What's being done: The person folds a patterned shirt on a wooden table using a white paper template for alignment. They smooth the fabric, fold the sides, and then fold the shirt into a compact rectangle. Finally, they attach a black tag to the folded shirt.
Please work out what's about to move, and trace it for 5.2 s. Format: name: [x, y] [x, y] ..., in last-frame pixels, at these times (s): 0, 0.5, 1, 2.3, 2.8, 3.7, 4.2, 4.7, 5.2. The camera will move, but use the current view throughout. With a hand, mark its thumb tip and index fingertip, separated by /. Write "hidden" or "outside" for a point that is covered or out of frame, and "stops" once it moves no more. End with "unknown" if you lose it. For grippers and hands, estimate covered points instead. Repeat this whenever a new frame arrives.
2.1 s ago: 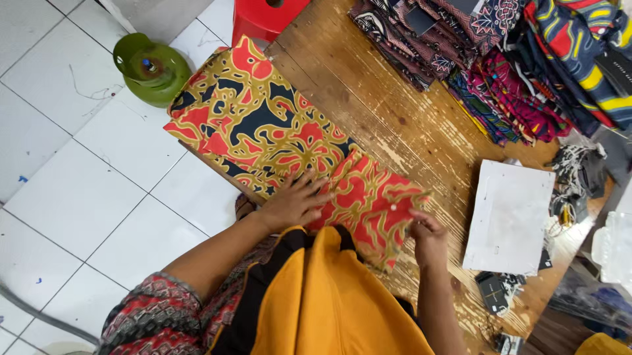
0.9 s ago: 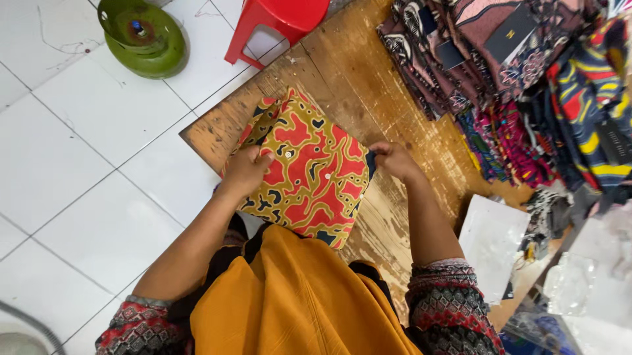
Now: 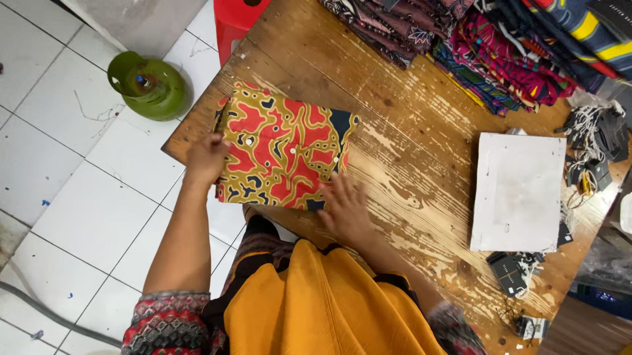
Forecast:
red, gold and navy patterned shirt: [284, 150] [284, 160] [277, 154] [374, 180] [368, 167] [374, 166] [376, 173] [381, 179] [387, 179]
left hand: [226, 138]/[220, 137] [237, 145]/[223, 150] [220, 138]/[214, 134] [398, 100]/[392, 96] [334, 125]/[329, 118] [346, 180]/[366, 168] [374, 184]/[382, 169] [390, 144]/[392, 138] [385, 120]/[380, 115]
right hand: [319, 213]/[322, 183] [327, 153]/[337, 132] [304, 152]/[309, 127] [426, 221]/[422, 216] [416, 162]/[415, 162] [379, 162]/[378, 166] [363, 208]/[372, 191] [398, 216]/[403, 209] [422, 130]/[424, 132]

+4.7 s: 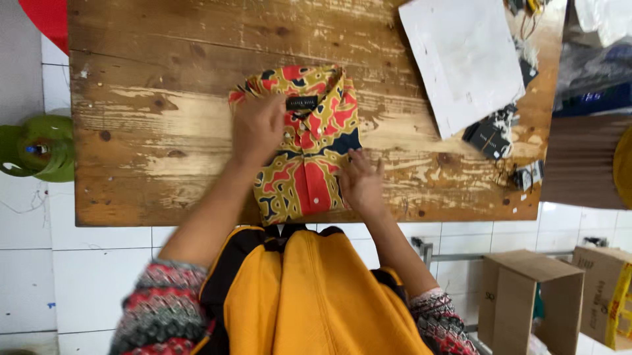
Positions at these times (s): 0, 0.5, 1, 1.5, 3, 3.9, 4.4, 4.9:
red, gold and navy patterned shirt: [301, 143] [308, 140] [292, 142] [295, 145] [265, 141] [261, 121] [273, 125] [268, 129]
banded stack of black tags: [489, 139] [489, 139] [489, 139] [489, 139] [489, 139] [459, 142] [464, 137] [455, 141]
left hand: [285, 104]/[286, 94] [270, 78]/[263, 75] [235, 99]/[232, 101] [260, 168]/[252, 142] [312, 209]/[309, 184] [264, 106]/[265, 93] [278, 112]/[275, 99] [373, 103]/[376, 99]
right hand: [342, 165]/[344, 154] [315, 62]/[320, 62] [333, 133]/[333, 114] [357, 186]/[363, 166] [466, 161]/[483, 143] [462, 162]/[480, 144] [465, 155]/[480, 137] [480, 151]/[487, 142]

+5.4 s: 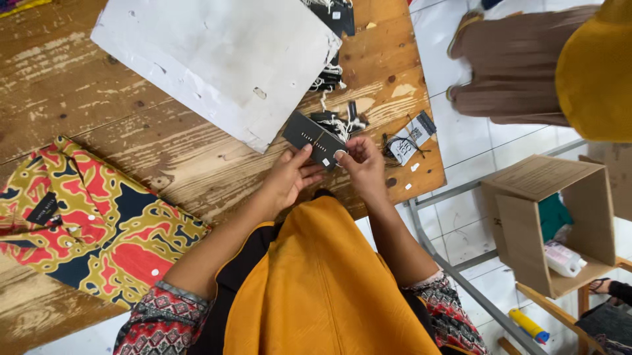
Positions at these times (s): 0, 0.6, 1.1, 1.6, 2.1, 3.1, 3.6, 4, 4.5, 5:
banded stack of black tags: [314, 140] [303, 154] [284, 150] [298, 153] [312, 168] [297, 174] [289, 126] [300, 125] [302, 136] [297, 130]
small bundle of white-grey tags with black strings: [412, 138] [412, 138] [403, 138] [401, 141] [368, 162] [393, 139] [387, 138] [389, 110] stops
left hand: [307, 147]/[311, 150] [304, 163]/[298, 147] [270, 149]/[278, 142] [276, 151]/[286, 148] [291, 168]/[302, 168] [267, 165]/[287, 160] [255, 117]/[263, 93] [272, 117]/[280, 92] [273, 137]/[291, 112] [298, 186]/[261, 116]
right hand: [338, 151]/[348, 143] [340, 178]/[348, 166] [414, 138]/[432, 114] [389, 144]/[405, 116] [345, 153]/[358, 115] [387, 138]/[403, 108] [385, 143]/[401, 114] [383, 124]/[398, 97] [304, 117]/[312, 88] [310, 157]/[308, 106]

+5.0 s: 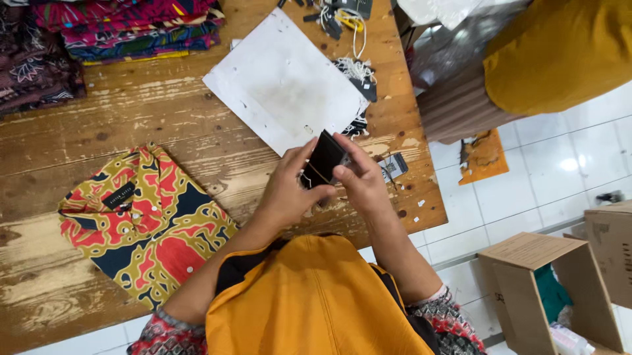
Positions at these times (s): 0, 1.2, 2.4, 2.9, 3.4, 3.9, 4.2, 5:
red, gold and navy patterned shirt: [148, 225] [148, 225] [148, 225] [148, 225] [148, 225] [148, 225] [148, 225] [131, 230]
banded stack of black tags: [324, 161] [299, 152] [317, 156] stops
single black tag with white string: hidden hidden [312, 123] [58, 214] [58, 262] [12, 296] outside [21, 347]
left hand: [329, 184]/[311, 134] [288, 167]/[295, 126] [311, 161]/[317, 150] [71, 236]/[77, 238] [87, 282]/[101, 272] outside outside outside
right hand: [338, 166]/[339, 136] [316, 172]/[320, 171] [341, 153]/[335, 160] [195, 225]/[187, 223] [94, 288]/[79, 282] [45, 304]/[33, 302] outside [146, 245]/[147, 227]

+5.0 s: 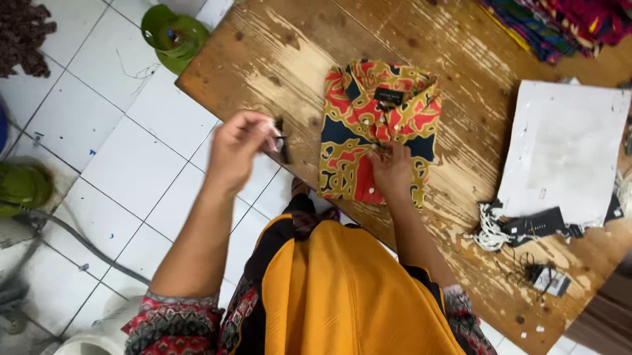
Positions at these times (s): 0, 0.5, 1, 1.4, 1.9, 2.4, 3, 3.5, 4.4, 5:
single black tag with white string: [281, 140] [308, 183] [298, 155] [306, 159] [312, 162] [313, 164] [317, 162] [313, 165] [318, 168] [336, 191]
left hand: [264, 128]/[269, 125] [314, 153]/[311, 144] [284, 144]/[293, 128] [317, 140]/[320, 140] [376, 157]/[374, 155] [380, 157]/[379, 156] [382, 159]/[378, 153] [371, 159]/[363, 150] [375, 155]/[373, 149] [362, 173]/[353, 158]
right hand: [369, 151]/[385, 141] [322, 152]/[319, 151] [321, 144]/[323, 141] [355, 155]/[374, 147] [383, 164]/[383, 163] [382, 160]/[383, 160] [383, 165]/[385, 159] [383, 165]/[386, 159] [393, 159]/[391, 158] [398, 157]/[399, 148]

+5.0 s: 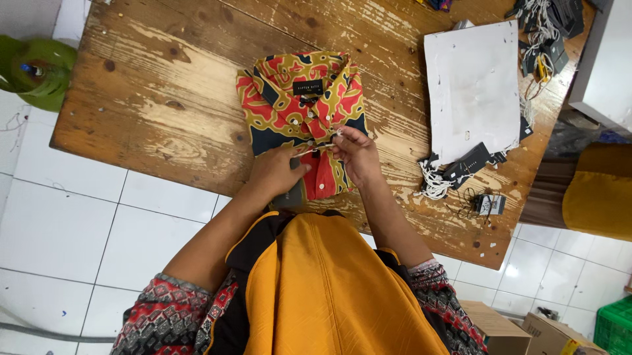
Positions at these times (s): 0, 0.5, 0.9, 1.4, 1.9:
single black tag with white string: [288, 193] [299, 194] [296, 207] [310, 198] [313, 201]
left hand: [307, 168]/[295, 154] [314, 158]/[310, 148] [319, 172]/[308, 177] [305, 150]/[308, 142] [309, 149]/[310, 149]
right hand: [338, 140]/[336, 130] [334, 136]/[333, 132] [311, 153]/[319, 148] [326, 148]/[327, 147] [318, 150]/[322, 151]

